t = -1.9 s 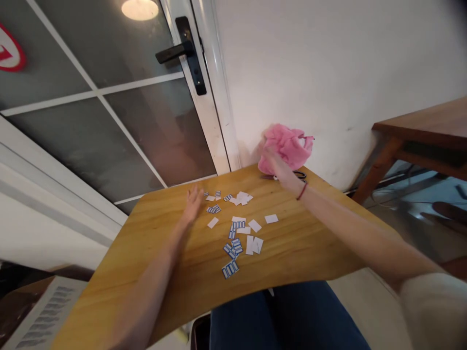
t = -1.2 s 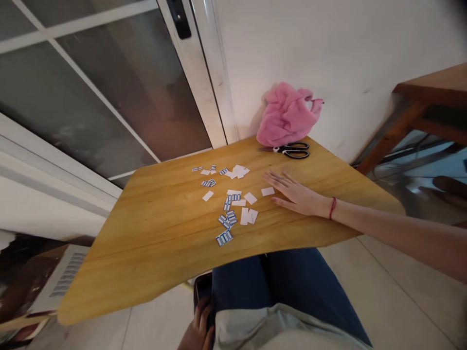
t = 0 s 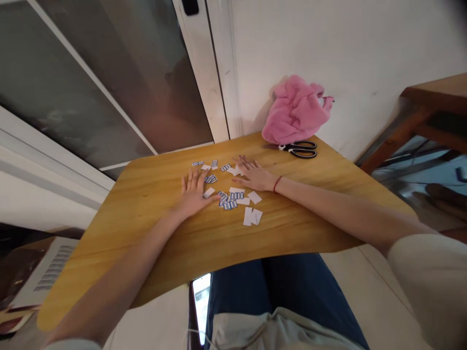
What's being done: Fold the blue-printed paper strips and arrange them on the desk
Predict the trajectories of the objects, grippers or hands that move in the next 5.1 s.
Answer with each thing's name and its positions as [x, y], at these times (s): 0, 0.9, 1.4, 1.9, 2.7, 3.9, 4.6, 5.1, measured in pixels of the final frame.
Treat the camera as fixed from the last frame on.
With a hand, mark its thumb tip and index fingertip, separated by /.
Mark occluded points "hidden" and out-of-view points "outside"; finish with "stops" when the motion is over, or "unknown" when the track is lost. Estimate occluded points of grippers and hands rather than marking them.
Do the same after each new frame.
blue-printed paper pieces: [229, 193] [238, 193] [235, 188] [234, 190] [235, 189] [241, 200] [242, 205] [241, 209]
left hand: [220, 195]/[207, 170] [241, 213]/[227, 175] [237, 202]/[226, 173] [237, 195]/[232, 177] [227, 172]/[230, 169] [254, 206]/[244, 185] [251, 205]/[242, 200] [249, 208]/[242, 204]
right hand: [230, 179]/[230, 158] [251, 209]/[243, 174] [244, 182]/[239, 165] [241, 196]/[237, 172] [233, 171]/[232, 166] [305, 206]/[301, 193] [298, 216]/[295, 201] [250, 170]/[247, 162]

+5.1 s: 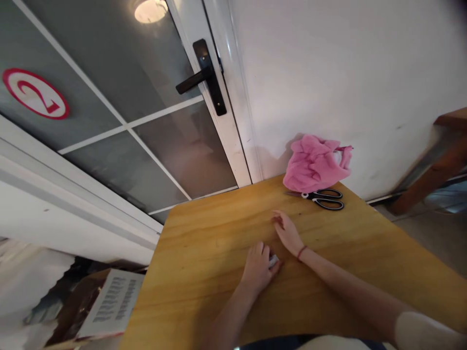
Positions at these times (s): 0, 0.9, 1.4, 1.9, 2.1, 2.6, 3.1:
blue-printed paper pieces: [271, 262] [271, 263] [273, 274] [246, 253] [249, 261] [252, 264] [247, 235]
left hand: [279, 262]/[271, 256] [278, 262]/[274, 262] [277, 260]/[271, 266] [243, 235]/[242, 246] [250, 247]/[248, 253] [256, 256]/[254, 264] [252, 226]/[249, 239]
right hand: [276, 222]/[273, 212] [263, 219]/[258, 217] [263, 218]/[258, 217] [263, 218]/[258, 216] [262, 219]/[258, 219] stops

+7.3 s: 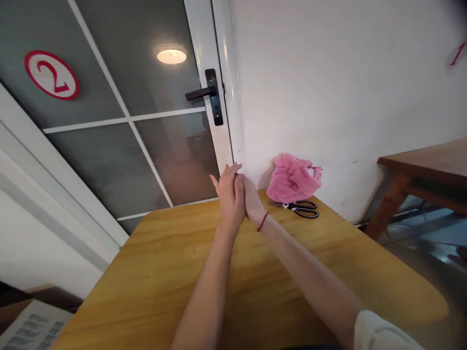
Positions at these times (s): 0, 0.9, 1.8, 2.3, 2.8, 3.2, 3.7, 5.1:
blue-printed paper pieces: [242, 195] [211, 163] [264, 225] [263, 240] [246, 232] [249, 239] [245, 228] [250, 252]
left hand: [239, 176]/[243, 166] [183, 175]/[180, 172] [165, 171]/[169, 163] unknown

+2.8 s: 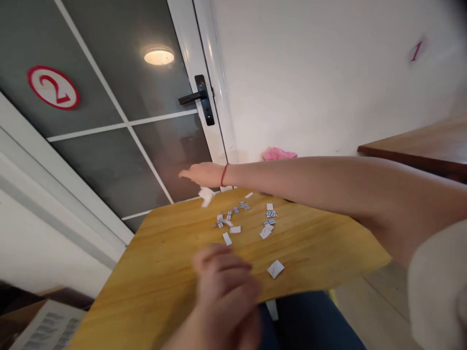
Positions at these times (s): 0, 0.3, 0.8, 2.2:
blue-printed paper pieces: [239, 215] [243, 223] [240, 216] [246, 236]
left hand: [272, 291]/[286, 269] [281, 287]/[286, 262] [240, 223]/[230, 209] [238, 217]/[241, 211]
right hand: [194, 179]/[184, 178] [244, 189]/[239, 185] [245, 216]/[243, 207] [241, 213]/[235, 210]

